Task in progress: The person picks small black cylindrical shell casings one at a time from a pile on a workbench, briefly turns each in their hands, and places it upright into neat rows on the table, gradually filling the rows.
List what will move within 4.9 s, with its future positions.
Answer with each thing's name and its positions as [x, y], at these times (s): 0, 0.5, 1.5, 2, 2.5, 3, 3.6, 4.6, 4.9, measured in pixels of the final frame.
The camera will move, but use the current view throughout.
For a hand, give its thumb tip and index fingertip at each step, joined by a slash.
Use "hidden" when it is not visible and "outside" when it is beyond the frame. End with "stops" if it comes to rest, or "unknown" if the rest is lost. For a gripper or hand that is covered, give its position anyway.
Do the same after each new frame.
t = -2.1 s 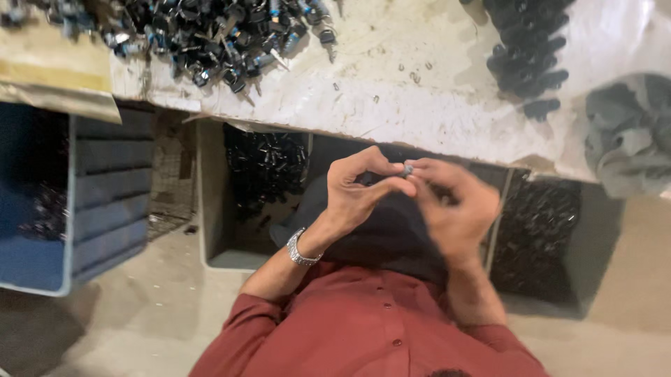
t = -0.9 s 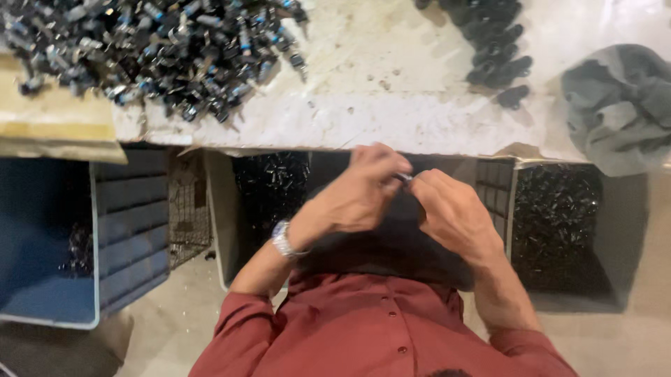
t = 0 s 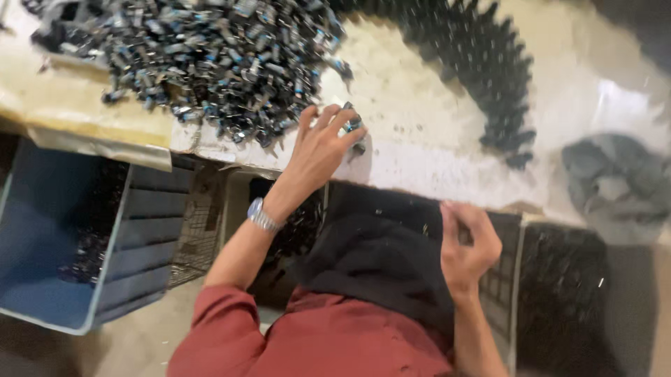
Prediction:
lock cylinder with keys: [351, 124] [372, 149] [420, 209] [457, 221] [510, 229] [453, 219] hidden hidden hidden
black cylindrical casing: hidden hidden hidden hidden [489, 133] [444, 210] [300, 196] hidden hidden
lock cylinder with keys: hidden [362, 138] [362, 138] [362, 138] [362, 138] [362, 138] [362, 138] [395, 184] [393, 190]
left hand: [335, 138]/[357, 130] [357, 144]/[353, 135] [411, 212]/[407, 215] [451, 225]/[444, 224] [493, 142]/[493, 122] [435, 217]/[458, 195] [312, 185]/[315, 175] [394, 195]/[390, 180] [386, 189]/[398, 190]
right hand: [446, 206]/[448, 204] [422, 197]/[426, 193] [427, 212]/[434, 209] [455, 222]/[463, 211] [524, 222]/[510, 219] [463, 228]/[466, 222] [399, 173]/[408, 146] [423, 176]/[425, 175] [420, 186]/[422, 187]

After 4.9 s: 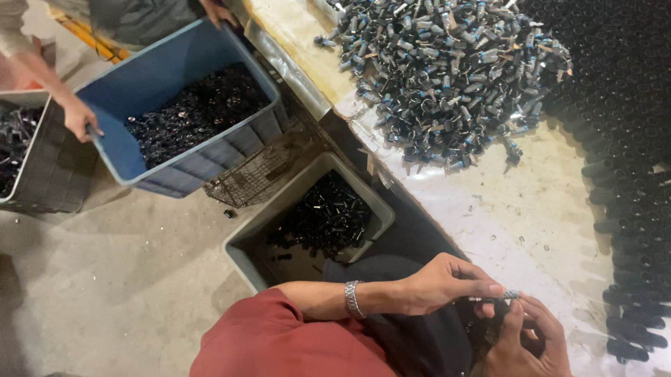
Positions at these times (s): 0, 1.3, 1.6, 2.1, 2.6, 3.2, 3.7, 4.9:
lock cylinder with keys: [508, 295] [567, 370] [495, 321] hidden hidden hidden hidden hidden
black cylindrical casing: hidden [554, 341] [493, 310] hidden hidden hidden hidden hidden
lock cylinder with keys: hidden hidden hidden [520, 154] [539, 206] [528, 297] [599, 361] hidden
left hand: [493, 288]/[498, 298] [543, 350]/[587, 343] [476, 313]/[530, 309] [432, 203]/[447, 190] [521, 209]/[528, 199] [516, 294]/[513, 294] [614, 241]/[625, 219] [465, 200]/[476, 194]
right hand: [514, 310]/[517, 312] outside [494, 343]/[492, 331] [514, 275]/[548, 257] [527, 322]/[540, 318] [523, 309]/[538, 308] [604, 356]/[600, 342] [494, 268]/[527, 247]

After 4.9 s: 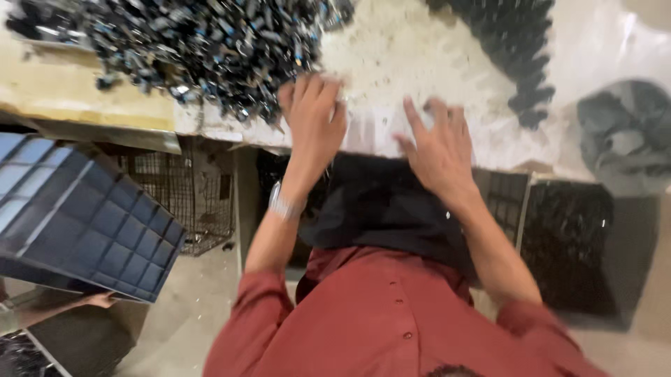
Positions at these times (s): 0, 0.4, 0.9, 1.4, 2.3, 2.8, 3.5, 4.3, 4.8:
lock cylinder with keys: hidden [355, 69] [402, 161] [415, 170] [435, 168] [492, 145] [421, 179] hidden hidden
black cylindrical casing: hidden hidden hidden hidden hidden outside [411, 179] hidden hidden
left hand: [334, 107]/[336, 95] [350, 87]/[347, 77] [395, 161]/[406, 154] [401, 167]/[410, 167] [422, 181]/[419, 172] outside [407, 180]/[423, 164] [305, 86]/[301, 83] [383, 137]/[393, 135]
right hand: [398, 140]/[405, 103] [421, 166]/[425, 161] [432, 162]/[436, 157] [424, 164]/[430, 160] [438, 175]/[443, 153] [497, 138]/[488, 132] [425, 194]/[421, 186] [409, 165]/[407, 159] [408, 141]/[407, 134]

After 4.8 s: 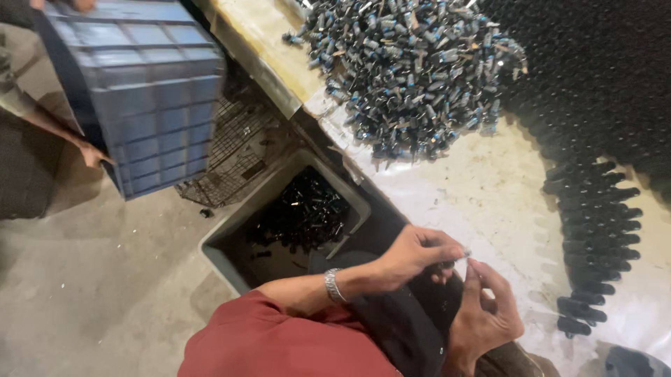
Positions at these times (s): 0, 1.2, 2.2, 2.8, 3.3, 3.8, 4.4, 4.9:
lock cylinder with keys: [462, 254] [503, 341] [426, 279] hidden hidden hidden hidden hidden
black cylindrical casing: hidden [559, 190] [422, 270] hidden hidden hidden hidden hidden
lock cylinder with keys: hidden hidden hidden hidden [401, 180] [395, 203] [401, 246] [430, 258]
left hand: [458, 248]/[463, 253] [559, 201]/[564, 181] [415, 268]/[428, 267] [409, 190]/[421, 177] [405, 185]/[402, 172] [396, 211]/[399, 195] [398, 254]/[405, 238] [426, 264]/[433, 247]
right hand: [474, 268]/[480, 262] [515, 343]/[507, 335] [416, 286]/[425, 276] [523, 350]/[534, 362] outside outside [524, 287]/[523, 265] [495, 290]/[498, 264]

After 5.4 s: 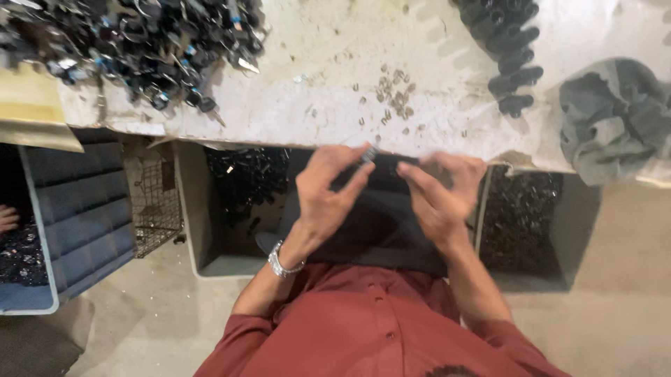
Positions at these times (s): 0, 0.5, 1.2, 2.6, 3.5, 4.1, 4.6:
lock cylinder with keys: [368, 156] [391, 163] [466, 151] hidden hidden hidden hidden
black cylindrical casing: hidden hidden outside [306, 193] hidden hidden hidden
lock cylinder with keys: hidden hidden hidden hidden [320, 79] [384, 172] [403, 170]
left hand: [367, 166]/[363, 144] [381, 178]/[383, 162] outside [314, 188]/[320, 183] [311, 84]/[317, 56] [366, 179]/[370, 165] [384, 183]/[394, 169]
right hand: [403, 170]/[403, 165] [399, 163]/[405, 163] [461, 153]/[460, 136] [370, 209]/[367, 188] [404, 169]/[409, 165] [391, 169]/[399, 168] [408, 174]/[414, 169]

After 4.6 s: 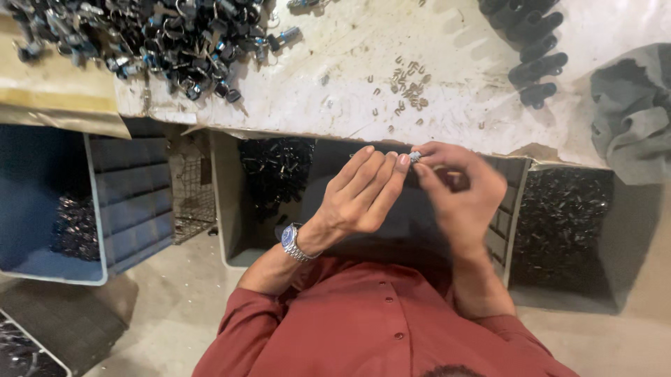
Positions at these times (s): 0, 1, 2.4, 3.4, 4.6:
lock cylinder with keys: [414, 157] [448, 149] [378, 200] hidden hidden
lock cylinder with keys: [302, 3] [302, 3] hidden [362, 161] [447, 162]
left hand: [393, 169]/[402, 154] [415, 154]/[431, 147] [354, 180]/[362, 162] [370, 170]/[369, 147] outside
right hand: [421, 163]/[427, 158] [449, 150]/[445, 143] [384, 202]/[383, 181] [407, 160]/[410, 149] [460, 167]/[460, 152]

